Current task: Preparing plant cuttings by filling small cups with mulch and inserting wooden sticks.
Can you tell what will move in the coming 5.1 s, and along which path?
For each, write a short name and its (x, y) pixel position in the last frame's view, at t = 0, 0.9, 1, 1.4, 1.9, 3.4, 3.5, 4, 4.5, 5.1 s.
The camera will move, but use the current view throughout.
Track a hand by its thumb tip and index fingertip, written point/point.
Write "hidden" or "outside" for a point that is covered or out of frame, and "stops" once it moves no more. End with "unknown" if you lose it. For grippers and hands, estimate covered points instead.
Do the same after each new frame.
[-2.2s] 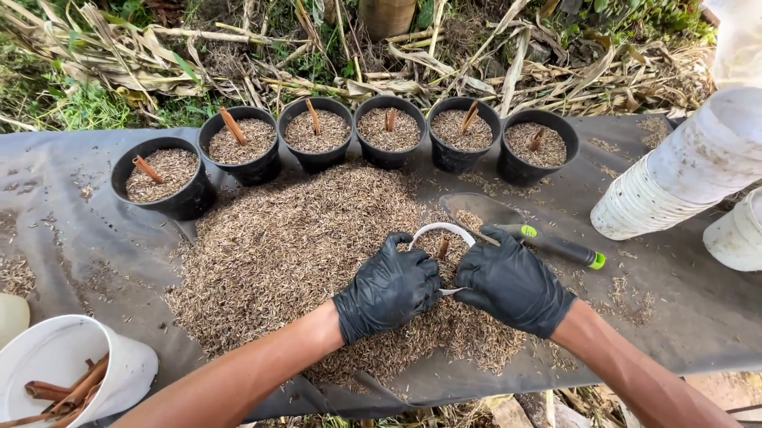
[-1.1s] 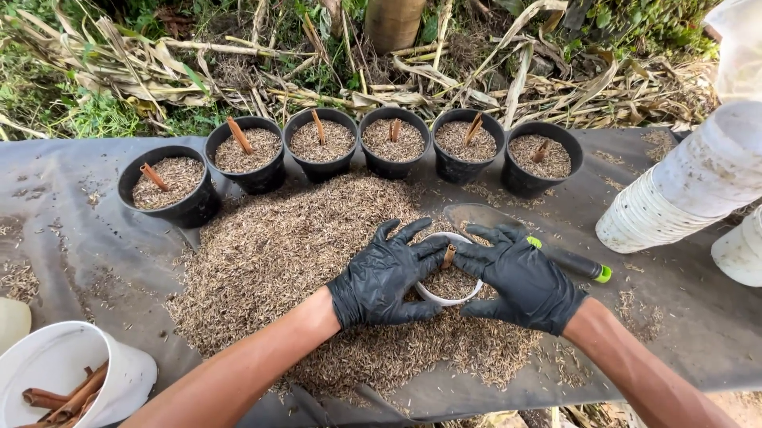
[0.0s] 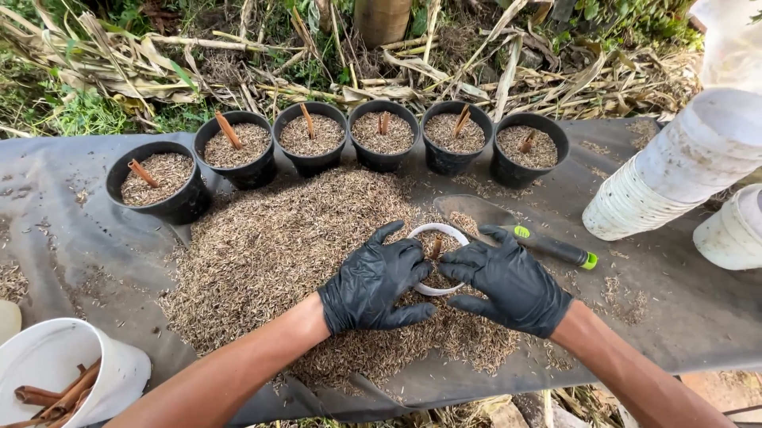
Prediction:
left hand: (446, 320)/(424, 283) (443, 303)/(421, 286) (433, 295)/(417, 292) (431, 297)/(419, 288) (438, 303)/(428, 270) (433, 299)/(429, 253) (434, 299)/(415, 269) (422, 294)/(415, 274) stops
right hand: (446, 302)/(439, 268) (443, 299)/(445, 286) (440, 301)/(444, 287) (438, 301)/(443, 294) (452, 297)/(455, 273) (449, 304)/(450, 257) (450, 301)/(461, 260) (453, 298)/(450, 260) (449, 303)/(454, 269) (442, 294)/(444, 265)

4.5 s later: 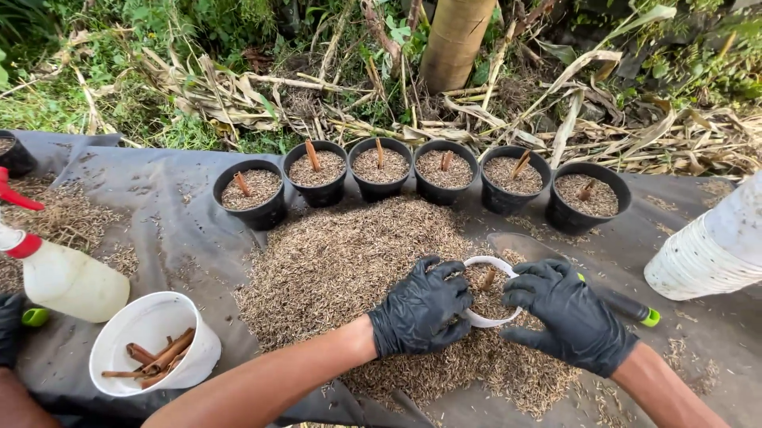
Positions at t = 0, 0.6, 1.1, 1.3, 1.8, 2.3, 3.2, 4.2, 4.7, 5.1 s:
left hand: (471, 328)/(464, 309) (473, 326)/(469, 306) (469, 329)/(469, 301) (471, 328)/(467, 297) stops
right hand: (496, 338)/(504, 306) (489, 329)/(494, 300) (486, 328)/(493, 299) (483, 326)/(494, 299) stops

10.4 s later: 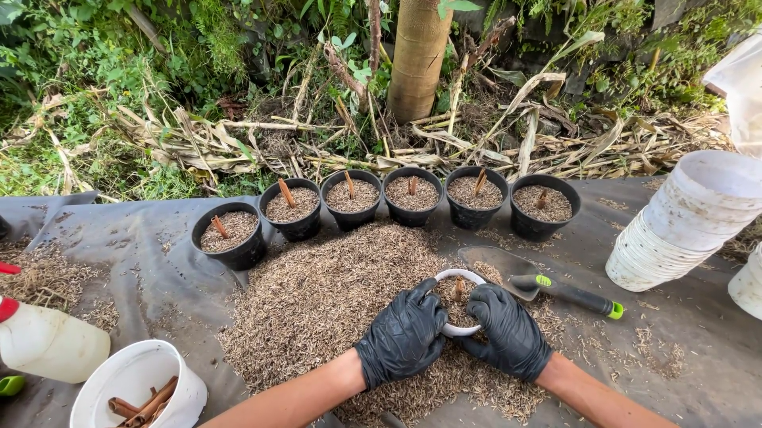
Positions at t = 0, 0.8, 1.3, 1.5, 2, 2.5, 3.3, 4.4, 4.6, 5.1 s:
left hand: (442, 338)/(441, 314) (443, 340)/(441, 316) (442, 340)/(440, 317) (442, 339)/(441, 315) (444, 338)/(442, 313) (443, 339)/(442, 312) (452, 329)/(446, 294) (405, 323)/(406, 282) (404, 321)/(405, 283) (400, 314)/(397, 300)
right hand: (456, 337)/(465, 309) (456, 337)/(466, 310) (457, 336)/(465, 311) (456, 336)/(465, 310) (459, 334)/(465, 309) (456, 334)/(466, 308) (459, 338)/(464, 291) (428, 397)/(408, 363) (432, 373)/(407, 370) (437, 354)/(424, 348)

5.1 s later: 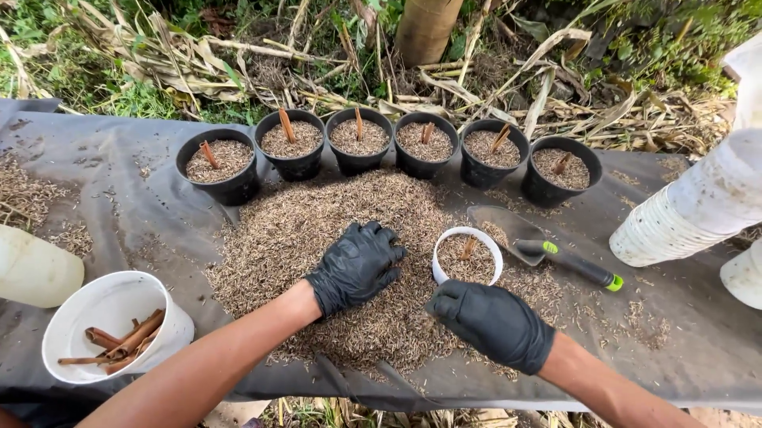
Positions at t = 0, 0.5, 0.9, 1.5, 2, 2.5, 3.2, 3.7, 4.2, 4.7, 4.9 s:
left hand: (402, 271)/(399, 256) (404, 255)/(395, 248) (439, 267)/(436, 250) (455, 303)/(452, 268) (460, 290)/(448, 265) (481, 310)/(475, 271) (473, 314)/(465, 280) (469, 306)/(469, 278) (458, 297)/(450, 266) (459, 296)/(457, 263) (461, 299)/(457, 271)
right hand: (439, 313)/(427, 307) (483, 272)/(476, 259) (481, 267)/(473, 259) (484, 294)/(485, 284) (473, 303)/(476, 270) (470, 308)/(478, 264) (476, 304)/(481, 278) (471, 300)/(465, 254) (467, 307)/(477, 278) (463, 305)/(471, 282) (461, 311)/(470, 283)

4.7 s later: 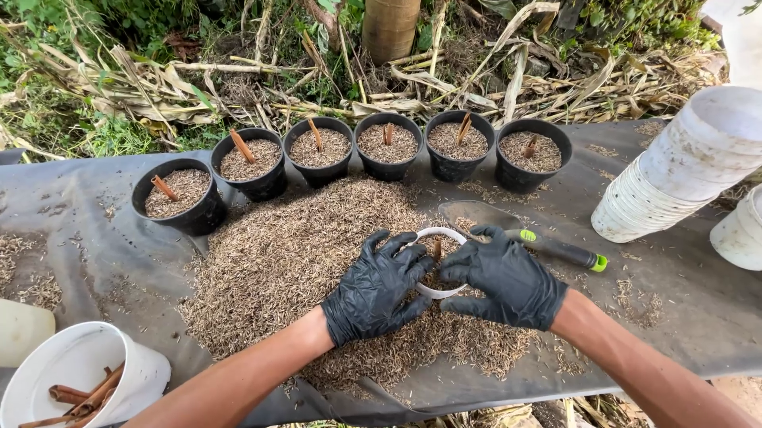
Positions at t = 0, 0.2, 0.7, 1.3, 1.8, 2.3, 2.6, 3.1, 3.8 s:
left hand: (432, 299)/(428, 264) (434, 302)/(429, 273) (435, 312)/(435, 281) (439, 311)/(421, 292) (441, 306)/(424, 280) (429, 297)/(419, 270) (428, 295)/(417, 269) (374, 262)/(359, 257) (363, 315)/(363, 304)
right hand: (438, 308)/(447, 282) (437, 314)/(445, 283) (440, 312)/(445, 290) (443, 310)/(448, 278) (446, 305)/(452, 275) (444, 304)/(454, 274) (449, 301)/(454, 270) (472, 285)/(473, 283) (403, 329)/(412, 342)

